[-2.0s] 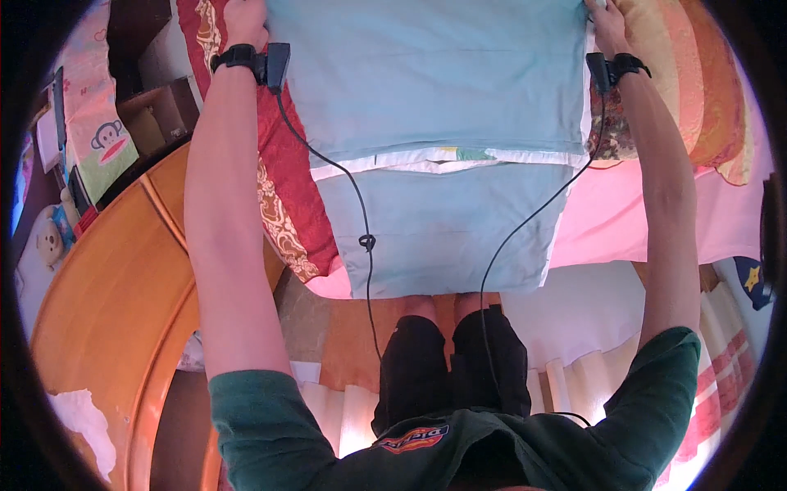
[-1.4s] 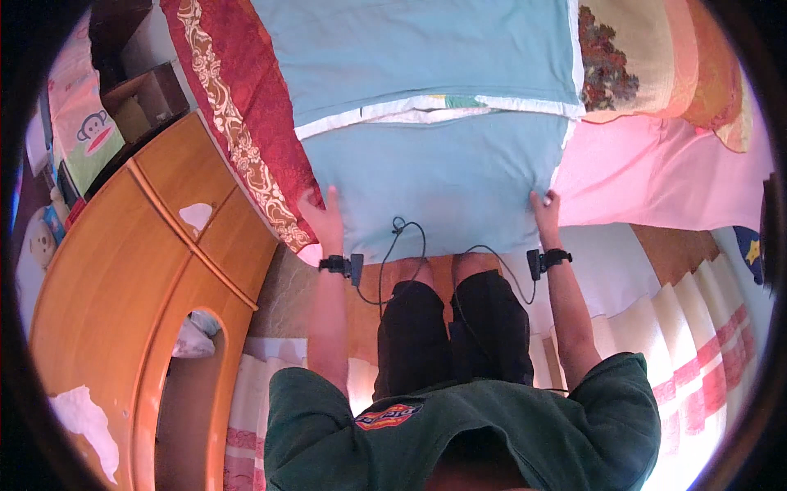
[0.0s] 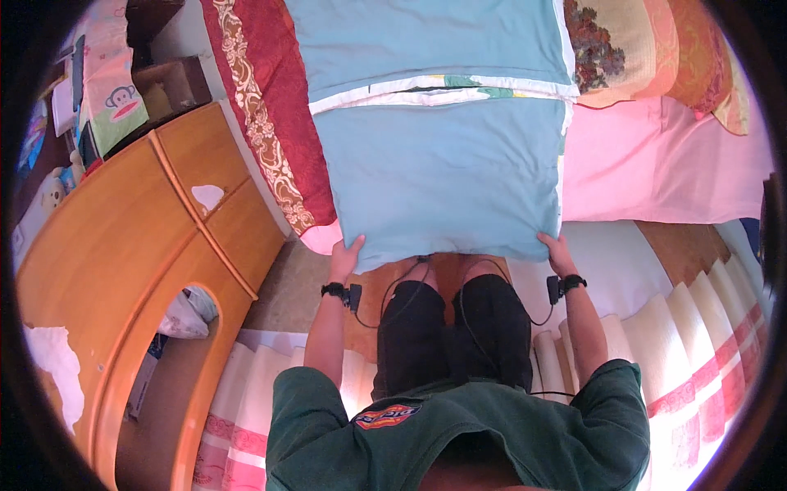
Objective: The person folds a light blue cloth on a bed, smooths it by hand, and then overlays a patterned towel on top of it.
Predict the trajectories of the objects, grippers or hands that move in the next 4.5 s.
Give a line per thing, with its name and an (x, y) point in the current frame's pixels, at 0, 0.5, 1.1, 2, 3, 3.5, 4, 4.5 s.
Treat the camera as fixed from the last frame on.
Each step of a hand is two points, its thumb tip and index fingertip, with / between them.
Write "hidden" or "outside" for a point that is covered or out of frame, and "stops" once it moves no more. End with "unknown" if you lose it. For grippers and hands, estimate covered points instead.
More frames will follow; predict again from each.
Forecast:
light blue cloth with avocado-patterned reverse side: (440, 93) (440, 65) (419, 3) (418, 2) (426, 30) (439, 73) (438, 89) (442, 93)
left hand: (364, 239)/(357, 235) (269, 148)/(269, 131) outside outside (323, 70)/(318, 77) (342, 132)/(332, 137) (323, 136)/(327, 149) (335, 55)/(303, 40)
right hand: (540, 235)/(539, 229) (634, 109)/(621, 89) outside outside (546, 67)/(557, 79) (563, 124)/(568, 118) (565, 134)/(567, 135) (554, 52)/(561, 26)

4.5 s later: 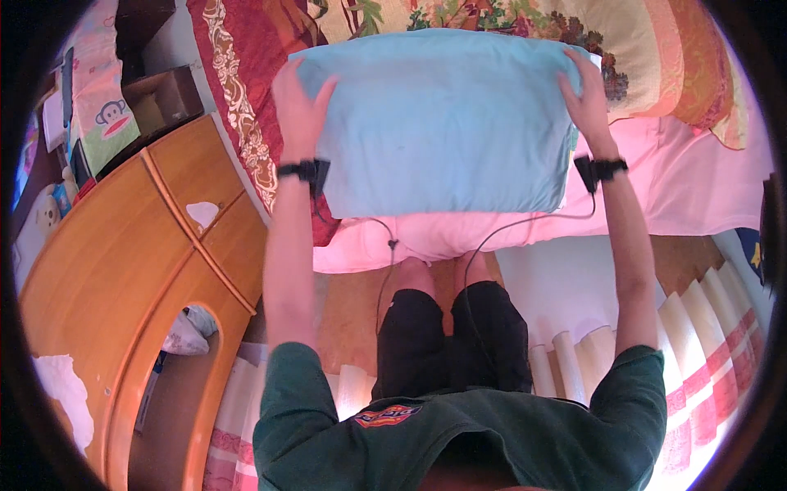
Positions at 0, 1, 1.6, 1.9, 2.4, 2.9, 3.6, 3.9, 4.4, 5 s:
light blue cloth with avocado-patterned reverse side: (445, 120) (433, 119) (441, 118) (445, 119) (456, 145) (449, 146) (449, 152) (452, 152) (452, 156) (451, 125)
left hand: (334, 77)/(300, 59) (294, 61)/(272, 61) (297, 69)/(305, 83) (331, 145)/(327, 149) (342, 178)/(340, 178) (337, 197)/(338, 204) (337, 197)/(341, 200) (361, 221)/(352, 210) (347, 228)/(333, 208) (223, 216)/(211, 181)
right hand: (561, 77)/(570, 50) (558, 30)/(563, 21) (578, 56)/(585, 46) (560, 150)/(560, 150) (566, 188)/(572, 180) (569, 192)/(570, 192) (563, 201)/(560, 196) (546, 225)/(549, 221) (576, 232)/(573, 211) (677, 200)/(665, 165)

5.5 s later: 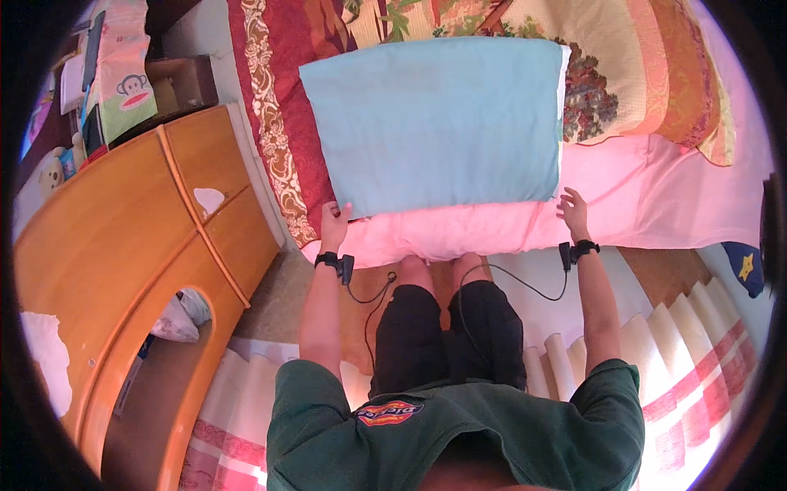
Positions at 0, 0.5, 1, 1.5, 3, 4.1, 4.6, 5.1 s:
left hand: (348, 205)/(338, 204) (334, 201)/(331, 203) (324, 181)/(325, 184) (326, 133)/(322, 136) (375, 45)/(360, 50) (355, 228)/(355, 233) (358, 207)/(364, 212) (346, 147)/(321, 146)
right hand: (560, 199)/(564, 188) (558, 188)/(560, 191) (558, 166)/(555, 165) (575, 127)/(566, 127) (492, 34)/(507, 41) (500, 226)/(496, 232) (494, 185)/(484, 190) (524, 180)/(540, 176)

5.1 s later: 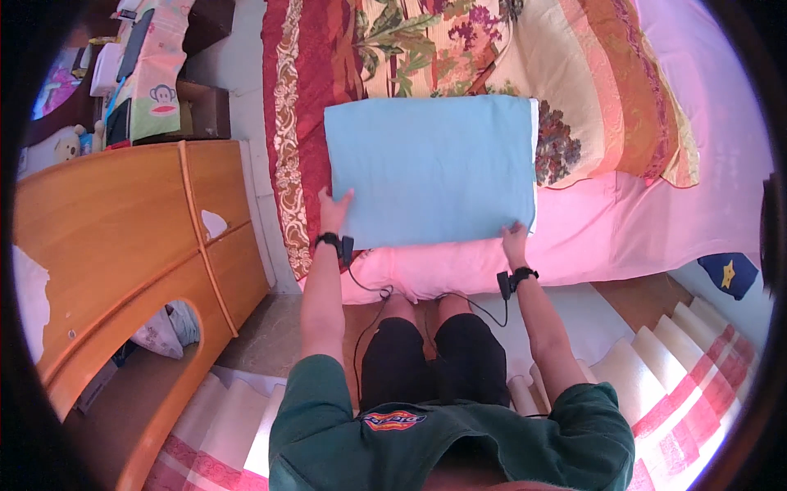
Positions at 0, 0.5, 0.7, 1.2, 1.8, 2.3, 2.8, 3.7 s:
light blue cloth with avocado-patterned reverse side: (433, 169) (429, 181) (445, 199) (433, 199) (427, 199) (438, 205) (429, 250) (446, 294)
left hand: (351, 190)/(328, 189) (364, 277)/(372, 271) (361, 300)/(370, 299) (395, 248)/(392, 246) (405, 224)/(400, 210) (407, 210)/(405, 223) (311, 243)/(330, 249) (313, 333)/(322, 313)
right hand: (504, 225)/(518, 222) (521, 226)/(526, 225) (526, 276)/(530, 277) (488, 219)/(489, 206) (466, 217)/(469, 217) (480, 210)/(473, 185) (523, 279)/(516, 268) (599, 321)/(596, 308)

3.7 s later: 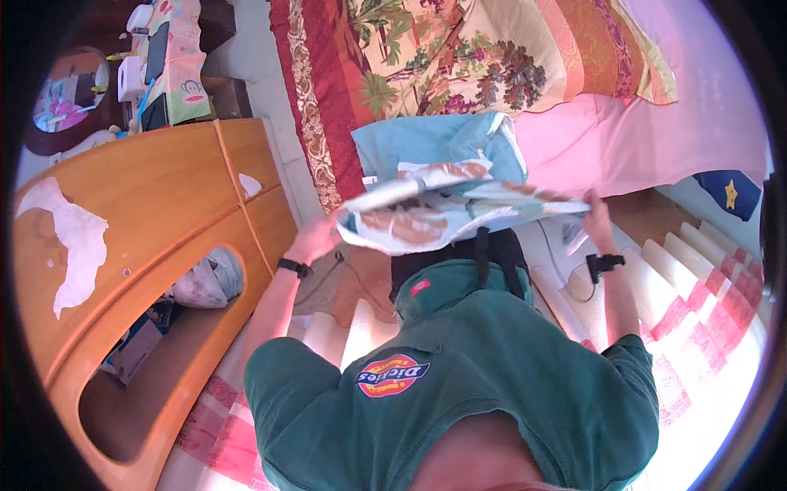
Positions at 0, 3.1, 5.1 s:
light blue cloth with avocado-patterned reverse side: (445, 190) (414, 70) outside
left hand: (342, 234)/(348, 217) (274, 217)/(279, 200) (64, 181)/(50, 169)
right hand: (589, 213)/(584, 200) (627, 150)/(626, 148) unknown

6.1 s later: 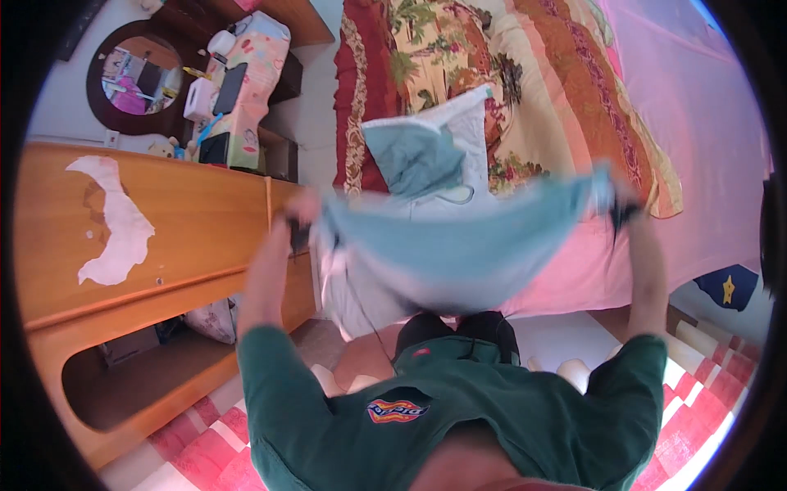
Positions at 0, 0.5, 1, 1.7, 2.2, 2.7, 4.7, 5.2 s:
light blue cloth with avocado-patterned reverse side: (449, 215) (461, 146) (475, 38) (476, 186) (484, 138) (462, 134) (508, 147) hidden

